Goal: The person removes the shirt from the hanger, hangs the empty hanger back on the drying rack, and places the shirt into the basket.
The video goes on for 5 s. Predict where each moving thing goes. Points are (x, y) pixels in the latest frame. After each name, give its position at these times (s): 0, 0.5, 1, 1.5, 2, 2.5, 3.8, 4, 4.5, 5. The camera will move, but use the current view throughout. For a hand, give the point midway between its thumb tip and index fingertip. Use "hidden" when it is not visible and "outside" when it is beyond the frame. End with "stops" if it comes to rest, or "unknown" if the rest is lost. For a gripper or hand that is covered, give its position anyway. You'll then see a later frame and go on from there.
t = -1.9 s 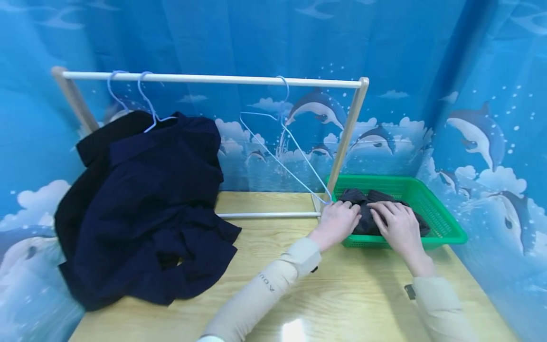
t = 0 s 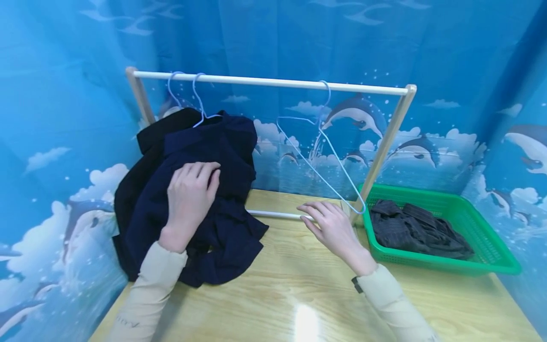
navy blue shirt: (205, 195) (204, 195) (211, 197) (219, 202) (224, 209) (230, 210) (257, 224) (265, 232) (287, 243) (302, 242)
light blue wire hanger: (204, 117) (204, 117) (207, 118) (213, 119) (218, 119) (227, 113) (275, 161) (275, 173) (285, 184) (305, 183)
left hand: (216, 167) (161, 164) (174, 168) (190, 172) (205, 181) (217, 182) (231, 141) (244, 152) (244, 173) (252, 190)
right hand: (298, 214) (281, 206) (256, 184) (221, 156) (210, 158) (223, 144) (295, 203) (301, 213) (322, 208) (342, 197)

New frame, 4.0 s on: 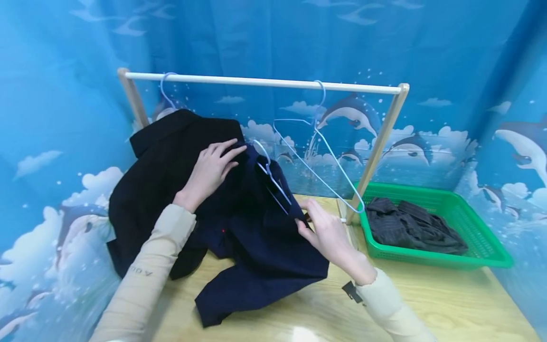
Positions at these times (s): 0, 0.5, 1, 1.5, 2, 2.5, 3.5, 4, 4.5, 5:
navy blue shirt: (261, 233) (282, 243) (298, 242) (307, 245) (303, 248) (302, 246) (291, 251) stops
light blue wire hanger: (270, 173) (281, 184) (300, 183) (316, 188) (307, 191) (308, 186) (285, 203) (272, 202) stops
left hand: (239, 153) (239, 174) (248, 191) (253, 207) (243, 206) (238, 204) (258, 205) (243, 200) stops
right hand: (296, 213) (317, 208) (338, 196) (353, 198) (350, 210) (353, 207) (328, 219) (351, 208) (343, 205) (350, 205)

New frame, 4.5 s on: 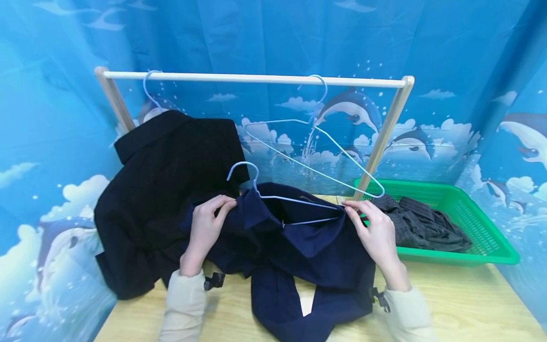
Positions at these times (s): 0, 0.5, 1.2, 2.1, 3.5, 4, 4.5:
navy blue shirt: (292, 256) (292, 257) (290, 258) (287, 263) (281, 257) stops
light blue wire hanger: (268, 199) (271, 202) (269, 196) (288, 216) (344, 183) (316, 166) (295, 124)
left hand: (234, 203) (237, 204) (232, 201) (252, 210) (214, 200) (227, 202) (232, 205)
right hand: (345, 207) (352, 207) (357, 202) (331, 225) (407, 212) (369, 199) (337, 153)

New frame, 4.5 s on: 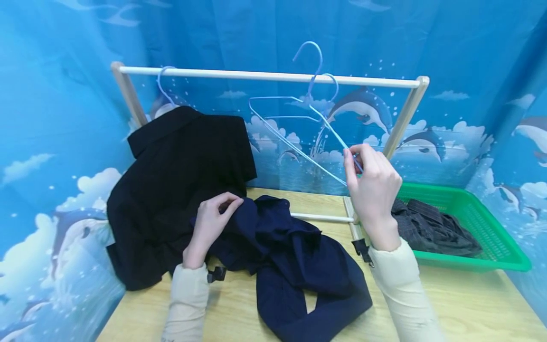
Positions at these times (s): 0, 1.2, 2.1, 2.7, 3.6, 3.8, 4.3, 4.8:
navy blue shirt: (287, 256) (284, 258) (283, 256) (288, 261) (294, 262) (297, 260) (304, 268) (299, 270)
light blue wire hanger: (306, 123) (293, 141) stops
left hand: (241, 201) (252, 204) (264, 209) (230, 224) (239, 230) (253, 215) (309, 266) (313, 285)
right hand: (348, 153) (304, 190) (300, 221) (341, 273) (338, 291) (337, 290) (339, 283) (323, 290)

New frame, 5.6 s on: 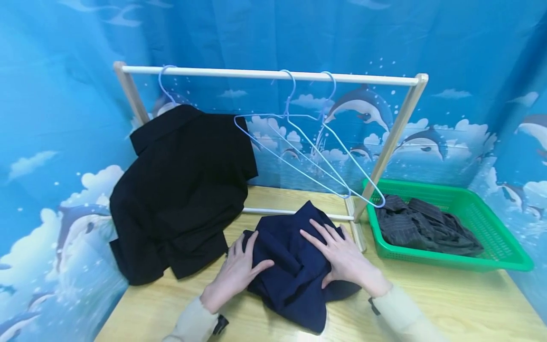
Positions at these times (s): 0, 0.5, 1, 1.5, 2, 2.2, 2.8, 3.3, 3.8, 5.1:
navy blue shirt: (297, 264) (300, 258) (304, 255) (307, 258) (317, 250) (328, 242) (364, 232) (397, 225) (446, 211) (427, 219)
left hand: (266, 247) (297, 257) (294, 251) (299, 256) (309, 242) (320, 238) (353, 227) (391, 222) (441, 209) (410, 245)
right hand: (310, 261) (303, 253) (314, 248) (308, 247) (326, 238) (341, 233) (382, 223) (421, 216) (477, 200) (435, 220)

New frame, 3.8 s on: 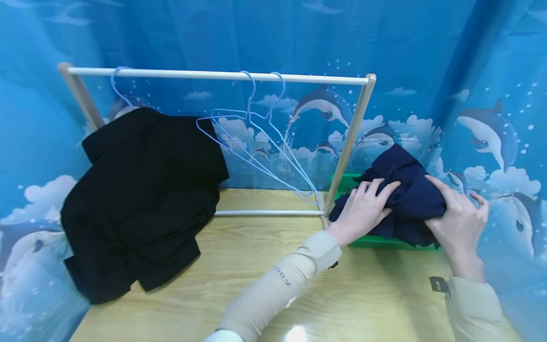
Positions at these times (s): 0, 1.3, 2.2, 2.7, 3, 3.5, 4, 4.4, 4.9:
navy blue shirt: (399, 198) (386, 207) (388, 208) (391, 212) stops
black shirt: (142, 199) (142, 199) (142, 199) (142, 199) (142, 199) (142, 199) (142, 199) (149, 197) (156, 195)
left hand: (396, 197) (374, 232) (358, 217) (314, 217) (290, 215) (248, 205) (159, 173) (81, 166) (105, 178)
right hand: (424, 187) (393, 208) (383, 202) (333, 214) (312, 213) (293, 210) (268, 209) (236, 209) (194, 192)

